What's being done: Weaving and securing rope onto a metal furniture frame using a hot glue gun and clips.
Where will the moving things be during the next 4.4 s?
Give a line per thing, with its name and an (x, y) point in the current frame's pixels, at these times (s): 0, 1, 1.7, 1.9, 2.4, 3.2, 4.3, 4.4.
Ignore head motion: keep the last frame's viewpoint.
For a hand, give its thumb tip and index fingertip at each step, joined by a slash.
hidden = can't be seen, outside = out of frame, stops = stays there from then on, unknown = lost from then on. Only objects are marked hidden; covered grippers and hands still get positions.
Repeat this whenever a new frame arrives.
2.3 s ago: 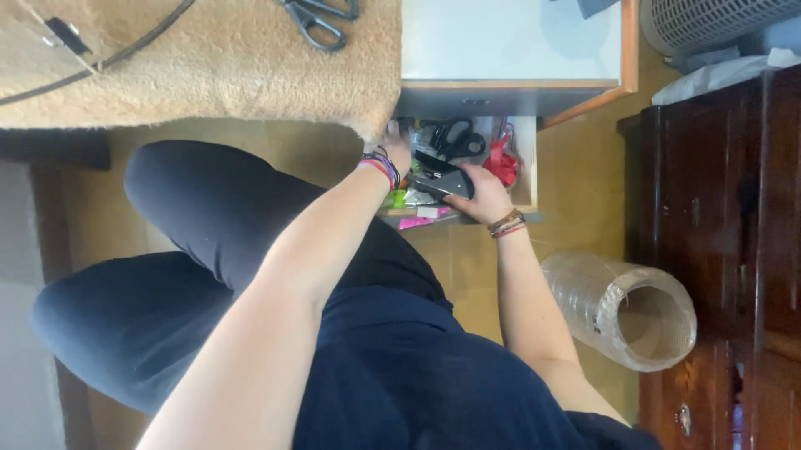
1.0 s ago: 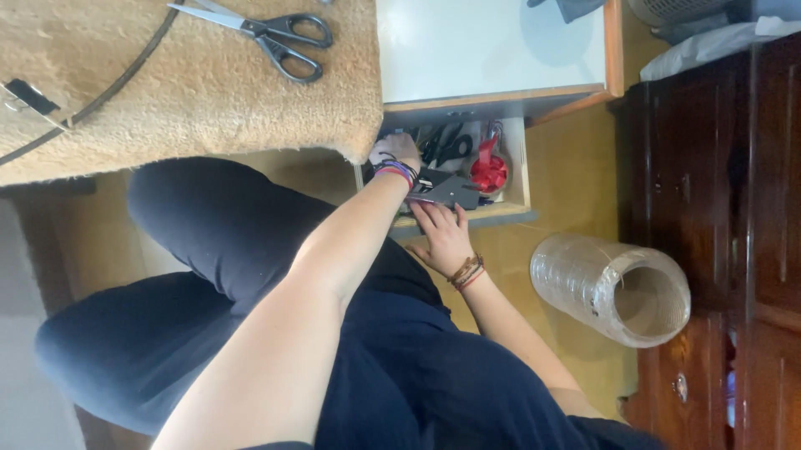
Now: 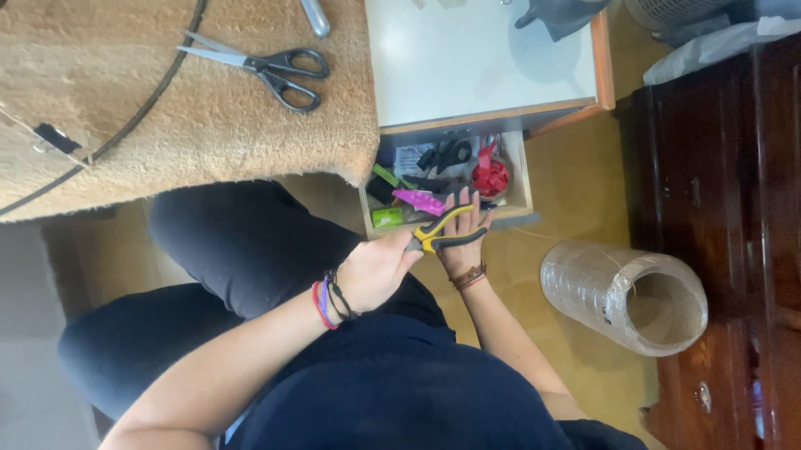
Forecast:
yellow and black pliers: (432, 235) (333, 187) (294, 47) (303, 17) stops
black-handled scissors: (260, 65) (260, 65) (260, 65) (260, 65) (260, 65) (260, 65) (270, 96) (211, 115)
black binder clip: (55, 138) (55, 138) (55, 138) (55, 138) (65, 148) (235, 19) (411, 4) (411, 4)
rope-wrapped metal ring frame: (98, 150) (98, 150) (98, 150) outside outside outside outside outside
wooden drawer: (447, 185) (484, 156) (484, 156) (484, 156) (484, 156) (484, 156) hidden hidden
left hand: (423, 254)/(407, 250) (310, 198)/(305, 189) (114, 202)/(104, 194) (77, 176)/(49, 165) (35, 172)/(57, 189) (58, 176)/(46, 183) (35, 199)/(17, 194) (28, 200)/(10, 191)
right hand: (436, 222)/(451, 194) (358, 204)/(325, 155) (277, 74)/(271, 30) (140, 150)/(159, 122) (89, 165)/(143, 152) (244, 37)/(277, 66) (313, 95)/(280, 72) (249, 143)/(221, 106)

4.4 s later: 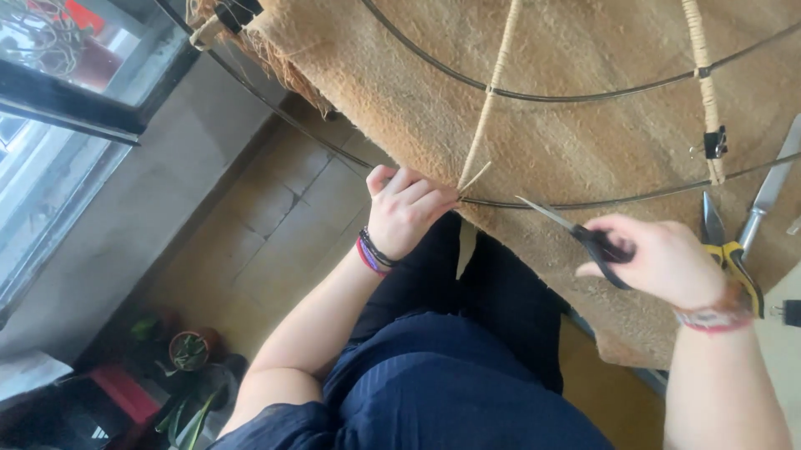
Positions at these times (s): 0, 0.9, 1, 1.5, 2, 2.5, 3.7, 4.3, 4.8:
black-handled scissors: (584, 235) (519, 212) (516, 207) (503, 205) (498, 204) (499, 201) (602, 125) stops
short piece of rope: (477, 175) (477, 175) (477, 175) (477, 175) (477, 175) (477, 175) (575, 168) hidden hidden
right hand: (585, 274)/(587, 227) (531, 245)/(525, 212) (528, 238)/(525, 202) (510, 238)/(514, 204) (500, 239)/(505, 208) (496, 230)/(504, 205) (569, 177)/(571, 163) outside (696, 276)/(788, 239)

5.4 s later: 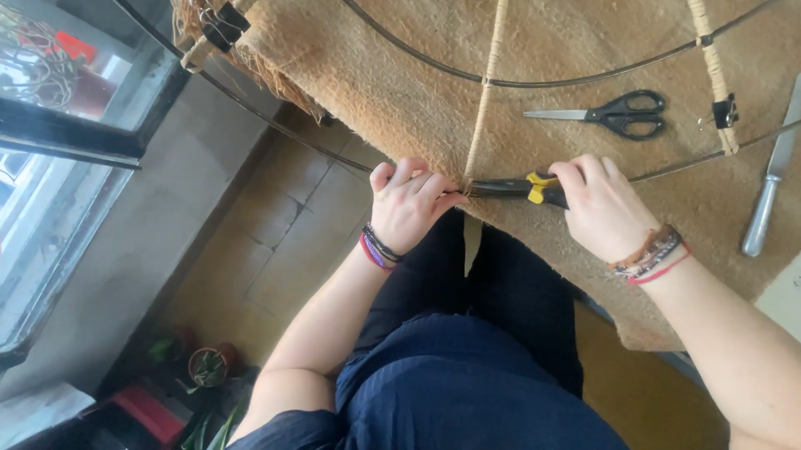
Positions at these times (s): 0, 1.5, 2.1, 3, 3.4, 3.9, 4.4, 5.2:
yellow and black pliers: (538, 189) (514, 196) (517, 194) (515, 186) (527, 180) (668, 245) (692, 242) (692, 242)
left hand: (461, 196)/(450, 186) (470, 195)/(446, 190) (474, 195)/(467, 157) (474, 195)/(476, 165) (478, 195)/(464, 161) (474, 199)/(455, 194) (459, 201)/(443, 193) (475, 191)/(464, 183)
right hand: (570, 200)/(554, 169) (547, 187)/(538, 180) (549, 193)/(542, 180) (548, 189)/(538, 175) (548, 192)/(541, 164) (635, 268)/(683, 265) outside outside

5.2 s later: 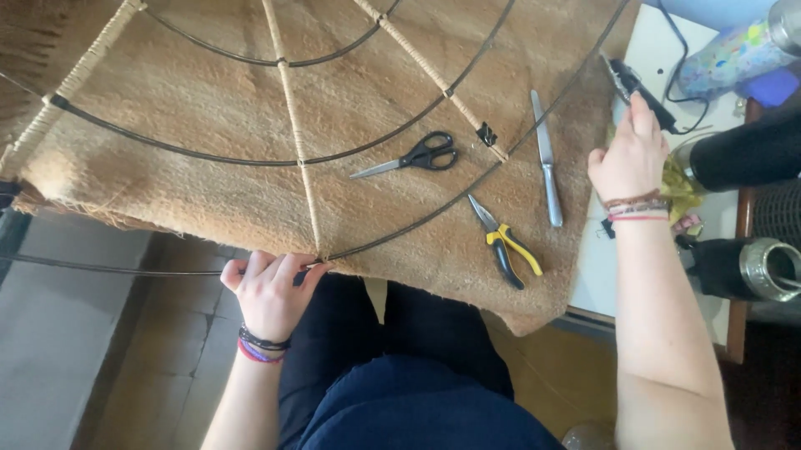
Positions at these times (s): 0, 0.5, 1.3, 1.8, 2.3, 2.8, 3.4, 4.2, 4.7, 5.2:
black hot glue gun: (636, 90) (567, 186) (568, 170) (652, 124) (684, 106) (584, 180) (432, 242) (396, 254) (402, 254) (408, 257)
round silver tray: (626, 90) (566, 179) (553, 194) stops
rope-wrapped metal ring frame: (302, 162) (304, 162) (302, 163) (301, 163) (302, 163) (301, 165) (286, 177) (297, 176) stops
yellow measuring tape: (676, 190) (676, 190) (651, 215) (605, 256) (555, 324) stops
left hand: (323, 260)/(308, 258) (331, 260)/(312, 261) (332, 259)/(312, 261) (330, 263)/(311, 258) (329, 261)/(312, 259) (325, 262)/(312, 261) (308, 275)/(302, 277) (298, 282)/(309, 280) stops
right hand: (602, 150)/(629, 107) (525, 264)/(542, 227) (594, 200)/(596, 167) (662, 155)/(687, 104) (682, 133)/(693, 103) (600, 194)/(608, 198) (451, 266)/(442, 223) (417, 273)/(413, 233) (421, 272)/(419, 233) (426, 276)/(421, 234)

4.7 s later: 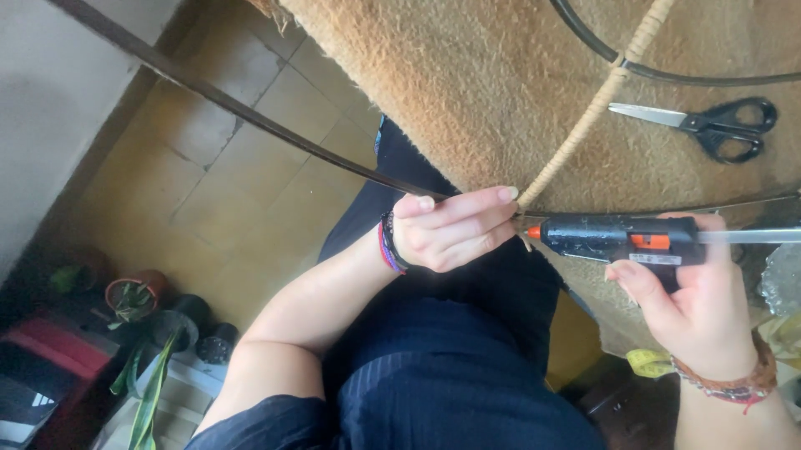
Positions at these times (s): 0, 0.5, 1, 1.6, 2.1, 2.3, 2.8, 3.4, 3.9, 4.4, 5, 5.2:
black hot glue gun: (622, 240) (629, 248) (623, 241) (624, 251) (629, 260) (628, 266) outside outside outside stops
left hand: (502, 218)/(513, 222) (503, 221)/(516, 222) (507, 220)/(519, 224) (506, 220)/(520, 224) (507, 219)/(523, 219) (509, 222)/(525, 222) (525, 206)/(517, 219) (533, 215)/(534, 209) (524, 209)/(531, 197) (537, 207)/(530, 210) (566, 206)/(538, 217) (563, 206)/(538, 217)
right hand: (624, 271)/(661, 227) (628, 279)/(665, 229) (620, 271)/(661, 226) (621, 280)/(664, 232) (630, 290)/(679, 243) (629, 296)/(677, 248) outside/(788, 328) outside (554, 265)/(547, 218) (568, 245)/(538, 205) (562, 250)/(541, 199) (556, 246)/(538, 199)

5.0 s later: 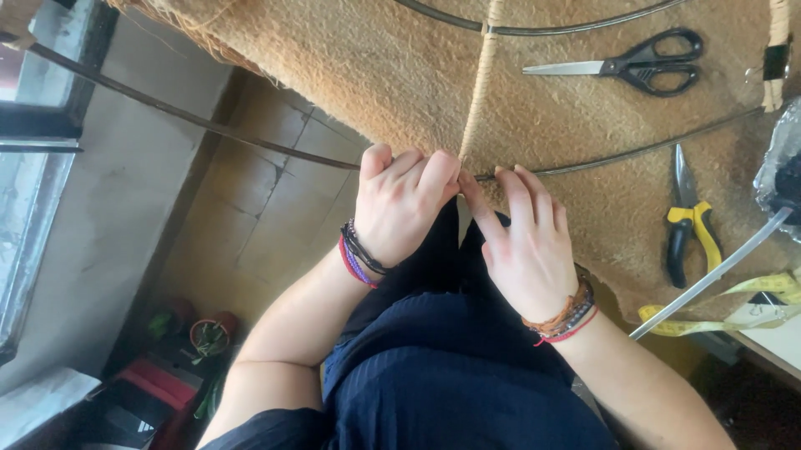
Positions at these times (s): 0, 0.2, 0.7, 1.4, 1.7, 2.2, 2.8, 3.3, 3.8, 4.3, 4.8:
left hand: (469, 168)/(446, 182) (470, 168)/(446, 182) (473, 169)/(452, 182) (461, 251)/(431, 259) (466, 182)/(463, 151) (473, 157)/(465, 155) (471, 155)/(467, 156) stops
right hand: (502, 215)/(460, 169) (503, 214)/(459, 170) (491, 191)/(455, 166) (499, 177)/(464, 169) (487, 175)/(456, 169) (482, 179)/(461, 181) (481, 180)/(459, 177) (479, 194)/(452, 170) (479, 219)/(484, 209) (453, 235)/(471, 242) (612, 200)/(633, 221)

